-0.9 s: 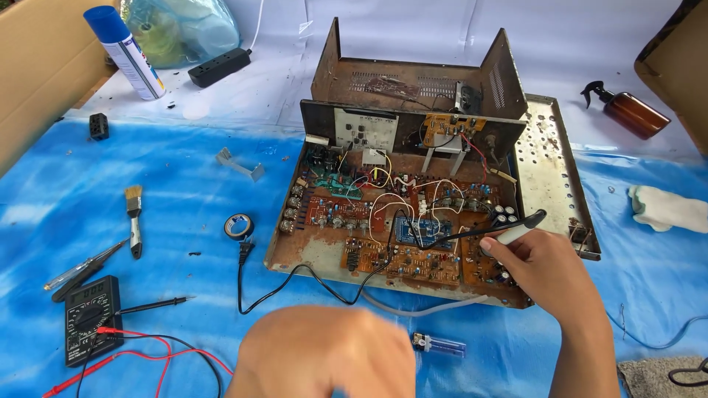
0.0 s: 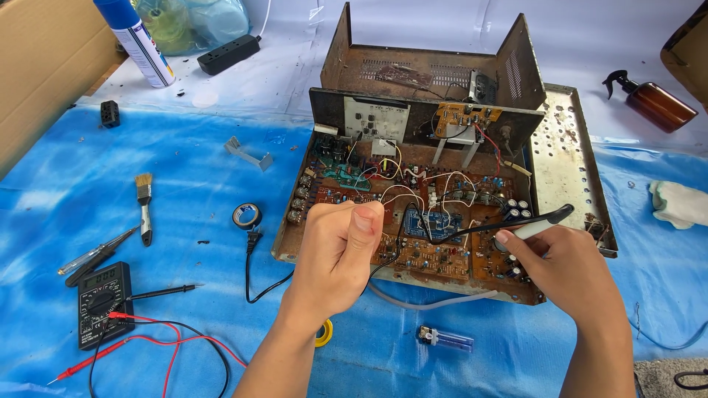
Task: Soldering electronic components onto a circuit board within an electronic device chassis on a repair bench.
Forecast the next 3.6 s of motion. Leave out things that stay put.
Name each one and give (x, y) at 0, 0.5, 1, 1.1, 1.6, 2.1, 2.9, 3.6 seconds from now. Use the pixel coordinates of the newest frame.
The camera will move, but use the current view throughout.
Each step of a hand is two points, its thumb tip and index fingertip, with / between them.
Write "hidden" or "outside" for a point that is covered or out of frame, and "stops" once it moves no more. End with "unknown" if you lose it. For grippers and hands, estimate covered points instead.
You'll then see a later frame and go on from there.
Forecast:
grey soldering iron with black cord: (534, 228) (534, 230) (534, 230) (533, 230) (533, 230) (555, 214) (558, 208) (516, 233)
left hand: (371, 212)/(363, 261) (368, 208)/(365, 254) (370, 202)/(351, 250) (377, 201)/(353, 249) (390, 203)/(361, 248) (382, 203)/(355, 248) (363, 205)/(338, 253) unknown
right hand: (499, 236)/(556, 265) (500, 236)/(558, 265) (500, 237)/(559, 265) (500, 237)/(559, 265) (500, 236)/(559, 266) (521, 218)/(534, 258) (527, 210)/(550, 246) (485, 239)/(523, 280)

